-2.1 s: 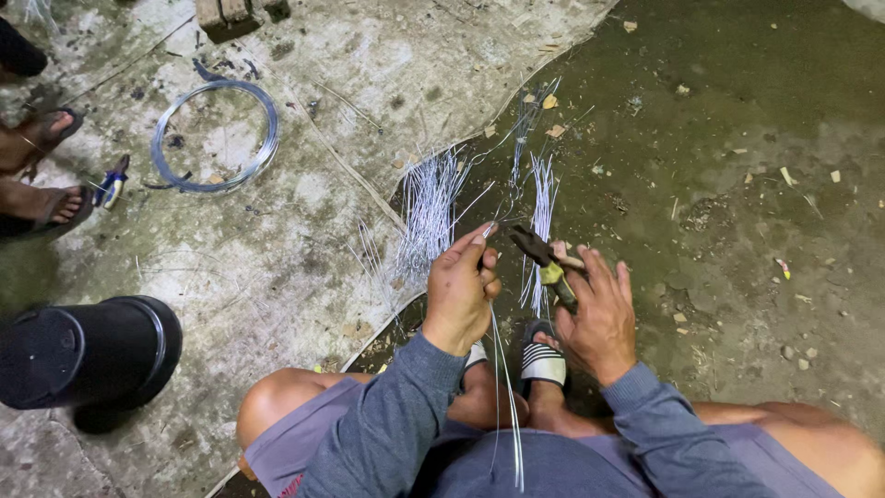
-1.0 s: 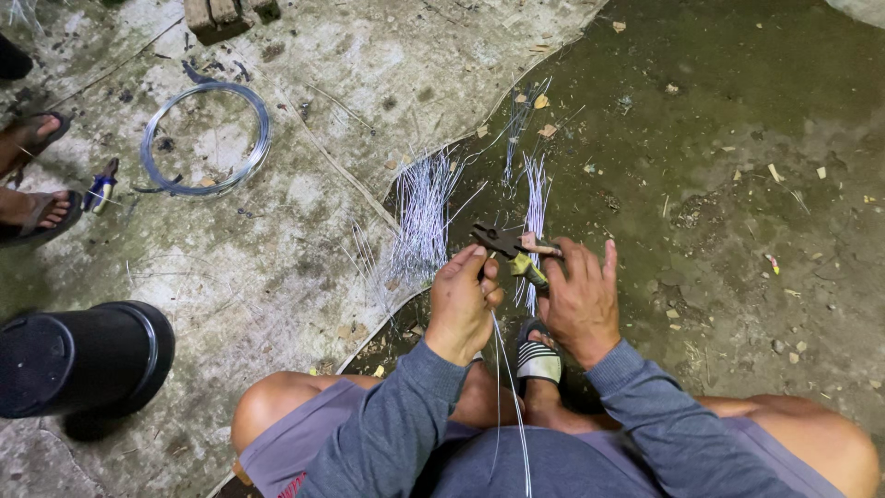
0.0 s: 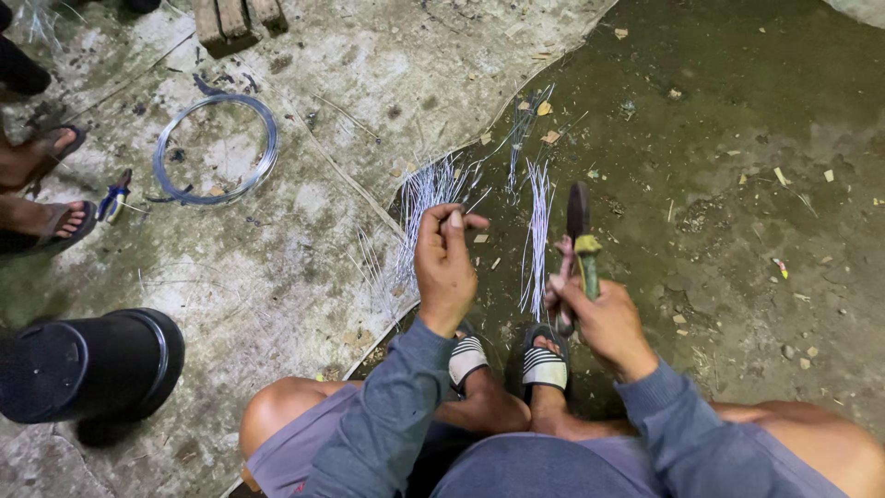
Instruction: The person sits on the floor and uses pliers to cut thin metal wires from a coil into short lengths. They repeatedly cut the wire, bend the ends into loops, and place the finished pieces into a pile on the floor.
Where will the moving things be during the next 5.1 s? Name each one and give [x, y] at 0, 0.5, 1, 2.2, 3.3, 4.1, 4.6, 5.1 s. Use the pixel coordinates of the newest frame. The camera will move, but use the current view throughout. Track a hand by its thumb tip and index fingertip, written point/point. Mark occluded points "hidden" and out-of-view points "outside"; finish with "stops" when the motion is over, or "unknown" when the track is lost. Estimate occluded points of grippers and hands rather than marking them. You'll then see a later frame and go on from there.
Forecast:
pliers with yellow-green grip: [579, 249] [578, 255] [621, 232] [548, 345] [551, 352] [550, 350] [551, 341] [550, 342]
small bunch of thin wires: [558, 292] [623, 216] [703, 121] [664, 265] [672, 162] [553, 176] [542, 173] [523, 175]
left hand: [454, 217]/[462, 209] [524, 292]/[526, 279] [529, 316]/[531, 300] [496, 312]/[492, 304] [504, 315]/[511, 324] [502, 317]/[511, 326] [510, 316]/[503, 299] [507, 311]/[502, 294]
right hand: [554, 281]/[549, 298] [541, 282]/[531, 284] [560, 269]/[556, 263] [552, 390]/[545, 377] [551, 390]/[542, 371] [550, 387]/[540, 357] [549, 373]/[534, 337] [552, 384]/[535, 356]

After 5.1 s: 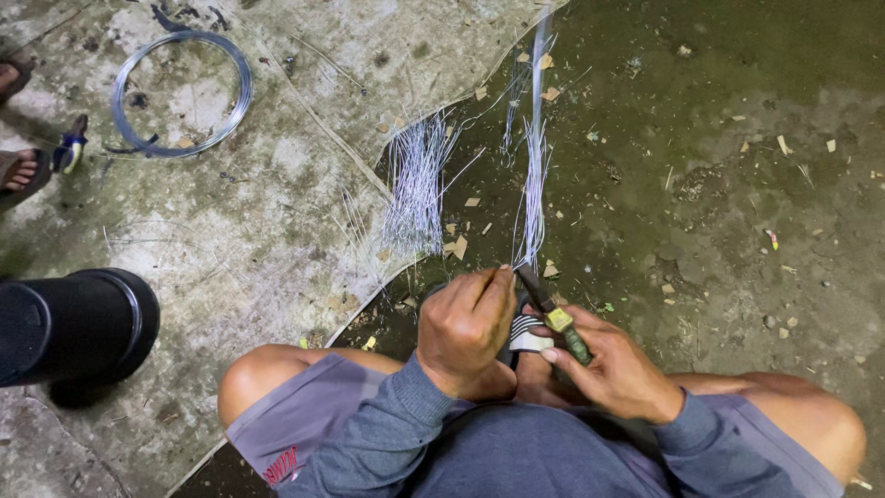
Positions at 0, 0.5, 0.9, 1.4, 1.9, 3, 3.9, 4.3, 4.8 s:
pliers with yellow-green grip: [555, 315] [555, 319] [557, 322] [545, 319] [512, 334] [537, 352] stops
small bunch of thin wires: [535, 131] [533, 139] [548, 202] [558, 215] [547, 182] [602, 221] [532, 241] [563, 130] hidden
left hand: [511, 283]/[507, 266] [511, 286]/[511, 270] [512, 287]/[514, 277] [501, 284]/[511, 282] [493, 290]/[495, 277] [525, 313]/[531, 311] [499, 314]/[496, 318] [529, 302]/[548, 280] [557, 290]/[613, 266]
right hand: [551, 357]/[535, 328] [549, 355]/[538, 336] [547, 353]/[541, 338] [546, 356]/[532, 324] [518, 350]/[528, 310] [540, 294]/[532, 295] [514, 299]/[511, 305] [541, 180]/[542, 188] [560, 347]/[563, 349]

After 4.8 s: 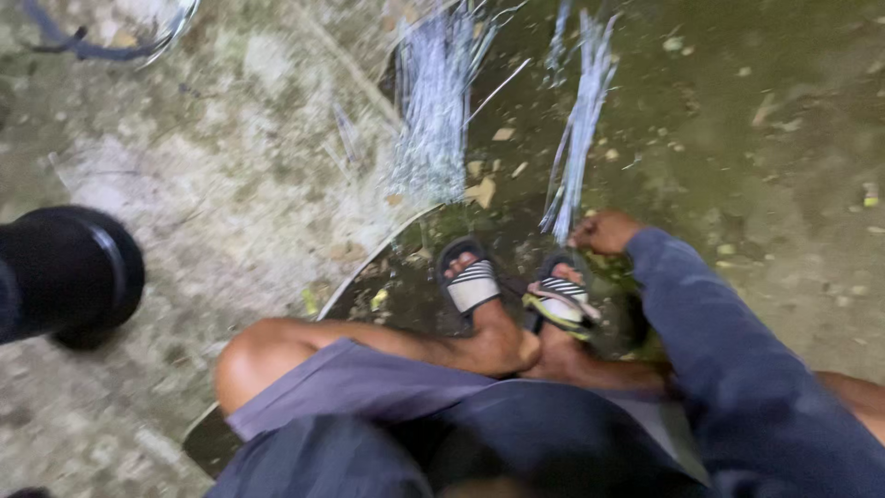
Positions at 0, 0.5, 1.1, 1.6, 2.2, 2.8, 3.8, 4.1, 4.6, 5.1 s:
small bunch of thin wires: hidden hidden hidden [580, 230] [633, 241] [679, 201] [679, 109] [689, 101] [700, 93] [701, 122]
left hand: outside [425, 228]/[424, 222] [434, 240]/[429, 243] [534, 226]/[535, 207] [606, 275]/[633, 240] [643, 254]/[667, 225] [595, 211]/[631, 213] [597, 215]/[633, 214] [592, 217]/[626, 223] [574, 247]/[596, 258]
right hand: [574, 253]/[576, 253] [584, 252]/[577, 248] [590, 267]/[583, 255] [633, 263]/[631, 239] [651, 251]/[636, 232] [746, 158]/[727, 134] outside outside outside outside/[804, 8]

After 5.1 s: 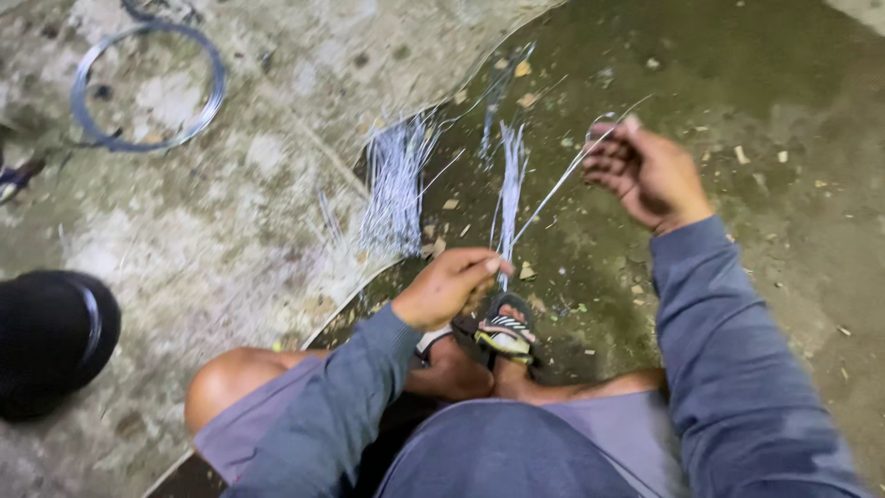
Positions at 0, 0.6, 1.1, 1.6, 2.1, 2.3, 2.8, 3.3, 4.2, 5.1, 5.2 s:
small bunch of thin wires: [560, 187] [571, 209] [569, 226] [551, 243] [551, 264] [554, 265] [552, 269] [544, 258] [538, 279] [549, 277] [553, 277]
left hand: [496, 266]/[512, 277] [481, 287]/[490, 300] [551, 240]/[547, 241] [526, 260]/[530, 243] [534, 278]/[538, 264] [536, 278]/[541, 263] [527, 279]/[538, 264] [524, 269]/[528, 257] [521, 280]/[527, 269] [533, 284]/[539, 270] [538, 293]/[544, 282]
right hand: [636, 122]/[602, 133] [599, 182]/[595, 183] [559, 230]/[555, 232] [587, 237]/[580, 236] [592, 269]/[586, 254] [589, 272]/[580, 258] [577, 272]/[568, 262] [558, 269]/[550, 252] [538, 315]/[529, 304] [570, 301]/[564, 287] [577, 288]/[571, 277]

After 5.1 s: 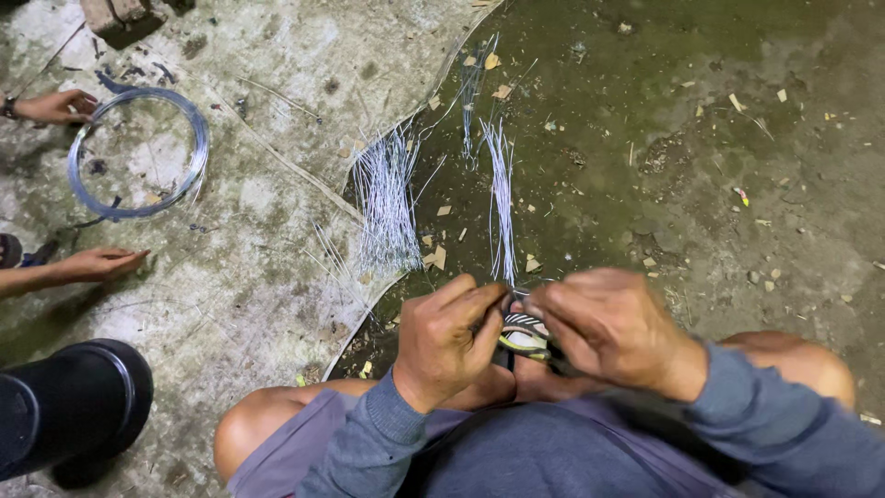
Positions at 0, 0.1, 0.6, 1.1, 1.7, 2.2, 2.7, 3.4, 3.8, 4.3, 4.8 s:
pliers with yellow-green grip: [524, 342] [524, 342] [524, 342] [524, 342] [524, 342] [524, 342] [524, 342] [524, 342] [501, 333] [498, 318] [494, 243]
small bunch of thin wires: [516, 293] [521, 292] [516, 290] [525, 315] [531, 313] [514, 294] [533, 324] [499, 284] [472, 261] [435, 240] [455, 327]
left hand: [500, 303]/[502, 289] [507, 312]/[511, 300] [499, 297]/[499, 290] [511, 323]/[512, 314] [506, 330]/[513, 313] [495, 308]/[498, 294] [513, 333]/[515, 324] [487, 291]/[488, 279] [465, 274]/[470, 260] [428, 249]/[437, 237] [425, 231]/[433, 210]
right hand: [542, 314]/[533, 301] [550, 299]/[543, 289] [529, 322]/[519, 311] [525, 293]/[515, 294] [544, 291]/[533, 289] [527, 316]/[515, 313] [538, 305]/[531, 308] [510, 299]/[497, 302] [522, 364]/[514, 321] [505, 336]/[514, 310] [527, 275]/[522, 242]

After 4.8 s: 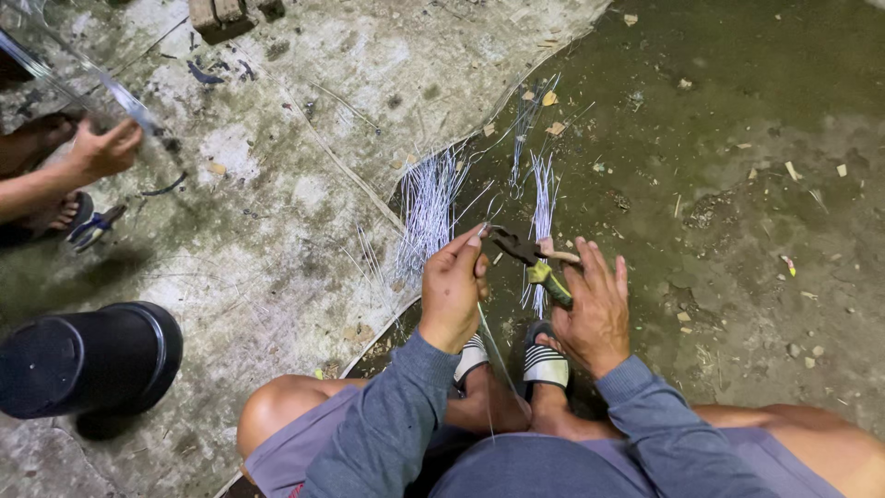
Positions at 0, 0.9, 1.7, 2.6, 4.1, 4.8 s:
pliers with yellow-green grip: [536, 266] [520, 255] [544, 241] [565, 279] [637, 240] [560, 332]
small bunch of thin wires: [489, 339] [500, 343] [490, 354] hidden [633, 136] [593, 156]
left hand: [475, 243]/[484, 225] [479, 243]/[491, 239] [480, 230]/[490, 219] [451, 233]/[438, 199] [552, 342]/[553, 330] [490, 306]/[489, 296]
right hand: [565, 301]/[565, 268] [554, 287]/[554, 267] [579, 289]/[579, 253] [549, 324]/[539, 328] [576, 279]/[574, 274] [570, 380]/[558, 358]

